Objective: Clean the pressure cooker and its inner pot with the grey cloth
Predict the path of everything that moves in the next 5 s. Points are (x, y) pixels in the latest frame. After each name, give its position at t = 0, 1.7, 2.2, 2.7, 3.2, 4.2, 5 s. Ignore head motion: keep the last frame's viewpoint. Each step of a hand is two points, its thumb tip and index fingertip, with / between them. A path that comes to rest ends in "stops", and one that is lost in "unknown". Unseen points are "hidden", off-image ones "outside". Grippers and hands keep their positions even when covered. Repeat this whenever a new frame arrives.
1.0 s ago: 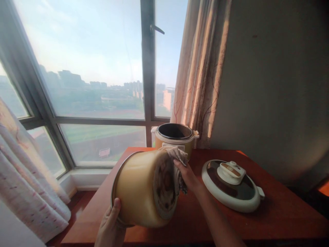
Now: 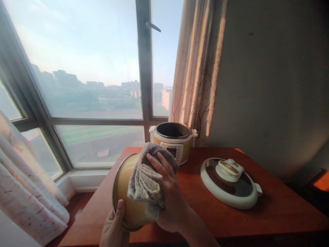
golden inner pot with black lining: hidden (144, 179) (146, 177) (138, 176) (168, 189) (169, 191) (174, 197)
grey patterned cloth: (149, 177) hidden (189, 203) (172, 205) stops

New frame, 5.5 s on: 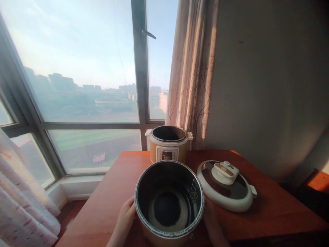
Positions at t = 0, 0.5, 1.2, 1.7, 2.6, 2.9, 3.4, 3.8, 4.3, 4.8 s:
golden inner pot with black lining: (169, 202) (170, 202) (171, 181) (173, 118) (171, 128) (170, 134) (171, 135) (171, 139) (171, 144) (170, 144)
gold and white pressure cooker body: (169, 146) (169, 146) (169, 146) (169, 146) (169, 146) (169, 146) (168, 153) (168, 158) (170, 167) (169, 170)
left hand: (144, 199)/(143, 207) (139, 192)/(137, 206) (140, 171)/(136, 183) (153, 111)/(152, 118) (154, 127)/(155, 124) (154, 134)/(155, 133) (154, 135)/(154, 135) (152, 137)/(153, 138) (152, 140)/(153, 140) (145, 149)/(144, 145)

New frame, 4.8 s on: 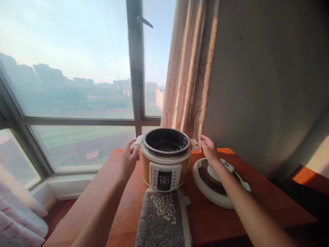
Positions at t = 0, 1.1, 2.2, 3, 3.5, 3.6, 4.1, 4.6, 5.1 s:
white and brown cooker lid: (220, 181) hidden (181, 140) (165, 143) (167, 142) stops
left hand: (139, 148)/(139, 143) (146, 176)/(145, 184) (146, 176)/(144, 185) (145, 176)/(144, 184) (146, 176)/(144, 183) (146, 176)/(144, 184) (144, 176)/(143, 185) (141, 172)/(140, 169) (139, 146)/(137, 140)

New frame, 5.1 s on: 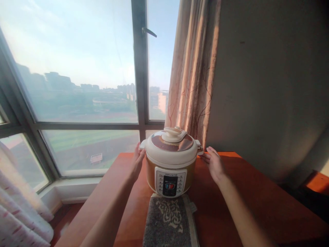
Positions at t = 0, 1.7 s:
left hand: (144, 150)/(142, 143) (183, 161)/(180, 153)

